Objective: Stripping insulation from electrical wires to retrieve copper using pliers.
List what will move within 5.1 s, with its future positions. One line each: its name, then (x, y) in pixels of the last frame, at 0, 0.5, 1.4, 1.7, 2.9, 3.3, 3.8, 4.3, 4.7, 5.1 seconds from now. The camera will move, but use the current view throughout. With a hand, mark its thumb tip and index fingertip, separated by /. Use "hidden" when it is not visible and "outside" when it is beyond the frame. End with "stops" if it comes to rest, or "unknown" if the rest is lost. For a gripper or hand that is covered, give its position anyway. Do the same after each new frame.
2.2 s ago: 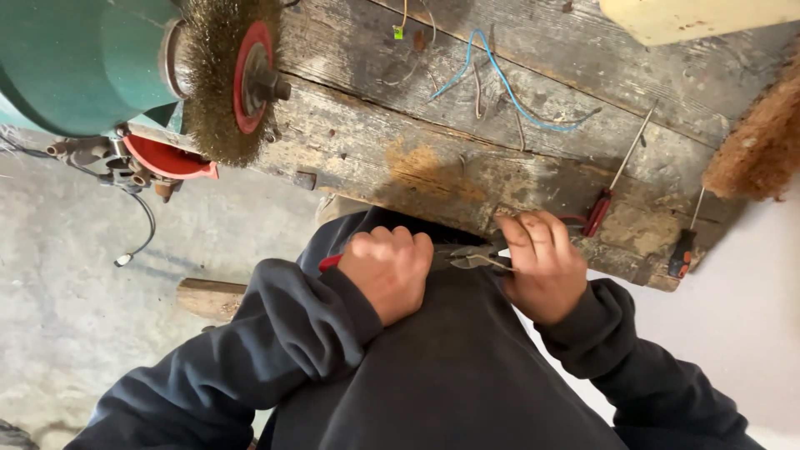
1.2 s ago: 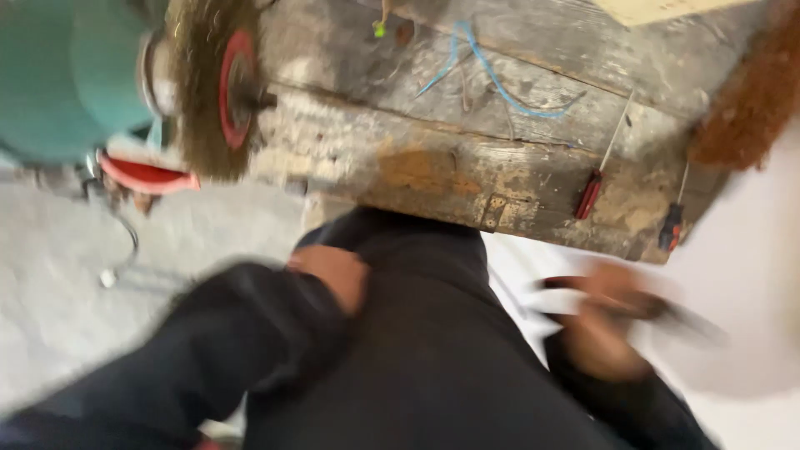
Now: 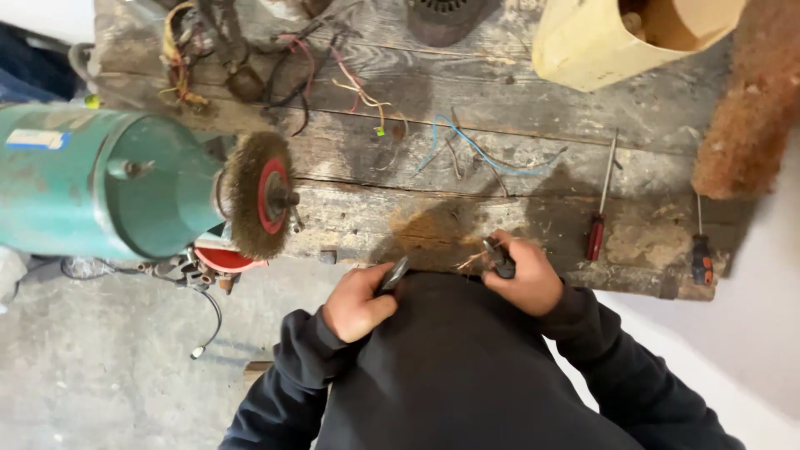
red-handled pliers: (386, 280) (218, 319) (378, 255) (364, 226) (404, 207) stops
black pliers with red accents: (501, 260) (509, 258) (465, 269) (482, 260) (517, 246) stops
short stranded copper wire piece: (471, 260) (485, 258) (434, 273) (450, 265) (505, 228) (503, 233) (506, 241) (496, 247) stops
left hand: (386, 304)/(389, 293) (215, 305)/(219, 296) (380, 270)/(372, 238) (408, 227)/(414, 195) (495, 241)/(493, 236) (494, 245)/(493, 237) (492, 251)/(493, 244) (495, 251)/(498, 251) (489, 240)/(491, 245) (495, 247)/(491, 250)
right hand: (488, 275)/(491, 249) (493, 279)/(494, 260) (439, 292)/(449, 277) (458, 283)/(465, 267) (507, 264)/(487, 217) (506, 266)/(496, 234) (487, 258)/(495, 242) (488, 256)/(496, 241) (488, 254)/(495, 236) (501, 259)/(501, 222)

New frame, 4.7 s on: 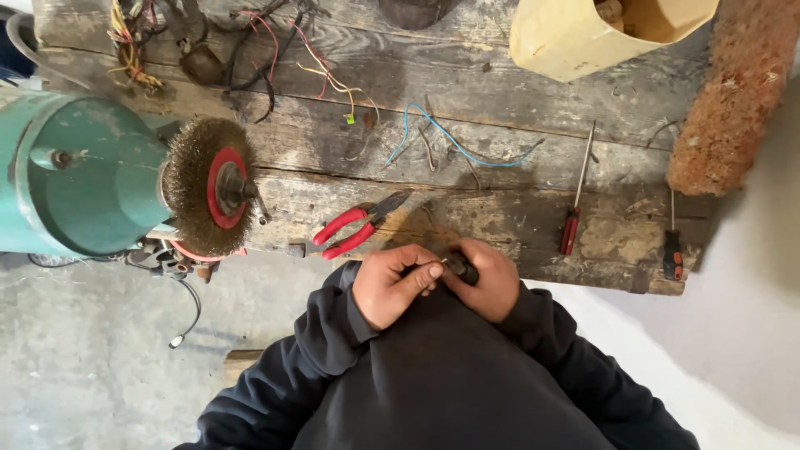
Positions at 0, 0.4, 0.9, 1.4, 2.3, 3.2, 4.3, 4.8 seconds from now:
black pliers with red accents: (464, 267) (466, 273) (466, 284) (472, 314) (478, 255) (467, 277) (555, 274) (498, 276)
short stranded copper wire piece: (442, 262) (444, 268) (446, 301) hidden hidden hidden hidden hidden
short curved brown wire piece: (662, 129) (662, 129) (662, 129) (662, 129) hidden hidden hidden (538, 285)
left hand: (436, 268)/(440, 272) (440, 276)/(438, 278) (445, 313)/(439, 310) (402, 392)/(387, 386) (240, 309)/(246, 308) (293, 280)/(294, 279) (594, 112)/(588, 97) (484, 288)/(486, 283)
right hand: (443, 276)/(451, 256) (454, 281)/(453, 246) (445, 294)/(454, 278) (459, 319)/(463, 301) (460, 272)/(462, 243) (444, 290)/(458, 271) (556, 282)/(546, 271) (503, 297)/(496, 255)

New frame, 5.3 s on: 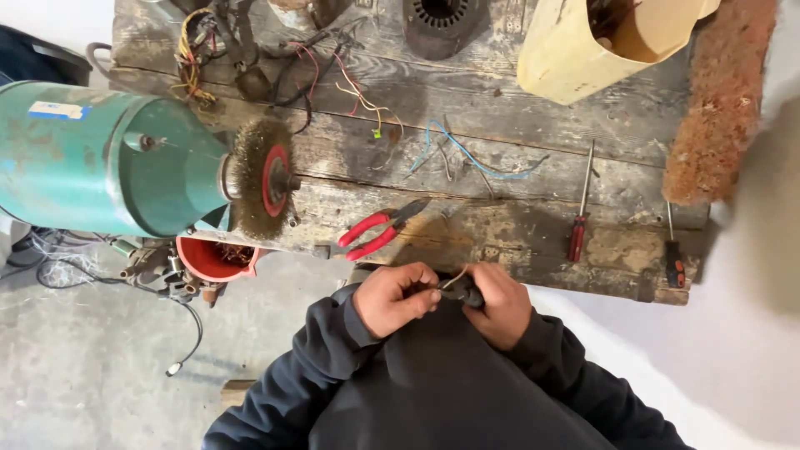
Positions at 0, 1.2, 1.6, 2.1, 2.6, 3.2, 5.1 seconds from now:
black pliers with red accents: (465, 290) (504, 266) (490, 285) stops
left hand: (436, 297)/(433, 296) (436, 249)/(436, 235) (437, 240)/(445, 230) (397, 214)/(413, 223) (394, 243)/(403, 245) (367, 232)/(379, 225) (338, 332)/(341, 327)
right hand: (467, 305)/(463, 269) (508, 274)/(509, 237) (483, 207)/(497, 198) (444, 178)/(455, 176) (429, 177)/(446, 172) (362, 256)/(368, 244) (373, 336)/(362, 317)

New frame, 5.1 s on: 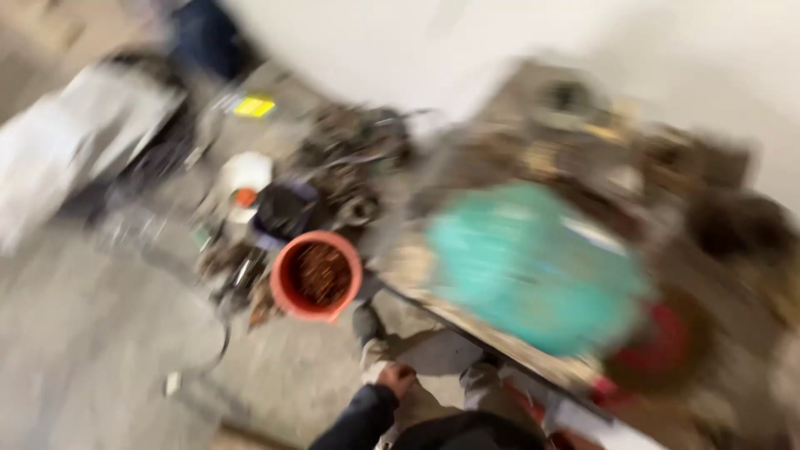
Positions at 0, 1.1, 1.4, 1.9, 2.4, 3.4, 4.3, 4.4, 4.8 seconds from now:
long blue wire: hidden (666, 377) outside outside outside outside outside outside outside
left hand: (415, 372)/(415, 365) (784, 442)/(793, 408) outside outside outside outside outside outside outside
right hand: outside/(530, 418) outside outside outside outside outside outside outside outside

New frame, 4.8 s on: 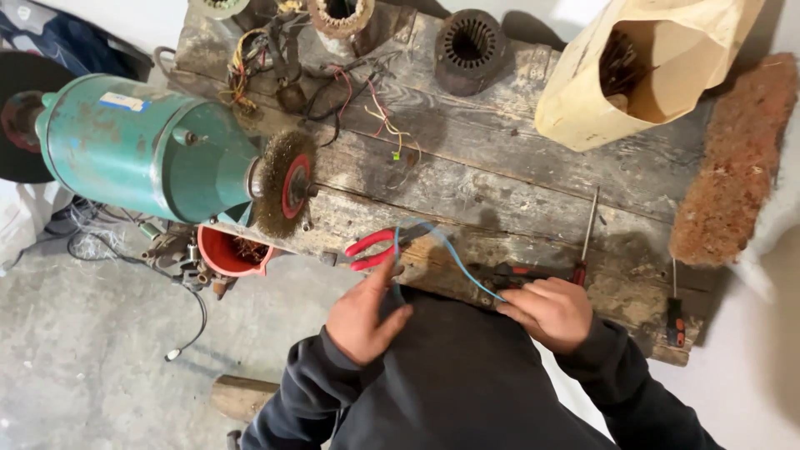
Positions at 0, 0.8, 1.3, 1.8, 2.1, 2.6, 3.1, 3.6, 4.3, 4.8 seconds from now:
black pliers with red accents: (522, 274) (522, 274) (522, 274) (509, 269) (507, 274) (482, 291) (420, 303) (284, 315) (314, 282) (321, 283)
long blue wire: (448, 246) (466, 296) (453, 302) (394, 269) (414, 294) (410, 301) (352, 346) (212, 365) (296, 302) (294, 296)
left hand: (396, 309)/(389, 256) (459, 305)/(457, 287) (441, 310)/(442, 296) (454, 294)/(460, 287) (454, 303)/(462, 298) (441, 299)/(450, 296) (370, 340)/(380, 334) (216, 358)/(226, 358) (289, 287)/(298, 290) (289, 287)/(296, 286)
right hand: (502, 310)/(506, 297) (501, 302)/(499, 285) (509, 298)/(510, 289) (503, 284)/(515, 252) (507, 289)/(516, 254) (486, 309)/(480, 273) (418, 324)/(390, 291) (278, 327)/(244, 312) (307, 288)/(307, 282) (312, 286)/(312, 281)

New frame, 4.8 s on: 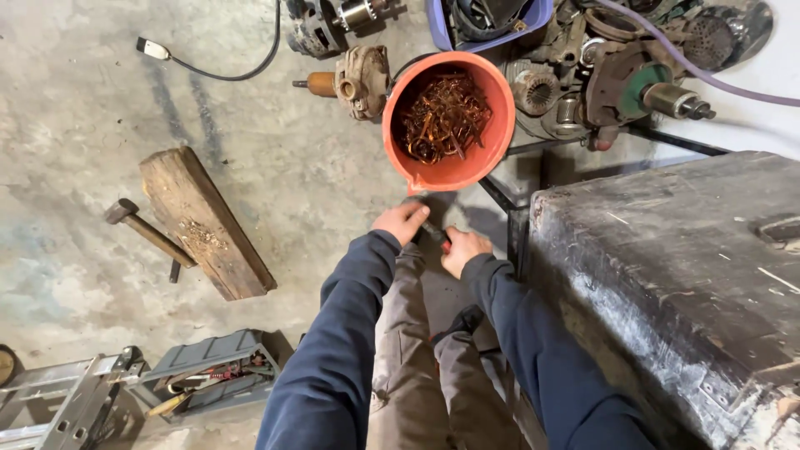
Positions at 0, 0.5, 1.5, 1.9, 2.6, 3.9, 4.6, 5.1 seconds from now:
black pliers with red accents: (440, 239) (443, 238) (436, 218) (443, 233) (468, 237) (461, 266) (482, 329) outside
long blue wire: (412, 219) (413, 210) (415, 208) (408, 208) (446, 229) hidden (454, 303) outside
left hand: (428, 211)/(425, 209) (414, 194)/(424, 197) (423, 210)/(421, 204) (416, 192)/(404, 197) (451, 231)/(447, 226) (405, 233)/(403, 233) (464, 277)/(469, 283) outside
right hand: (446, 251)/(448, 241) (446, 251)/(450, 242) (429, 218)/(437, 205) (438, 239)/(445, 221) (459, 235)/(469, 227) (452, 270)/(460, 261) (474, 338)/(481, 323) outside

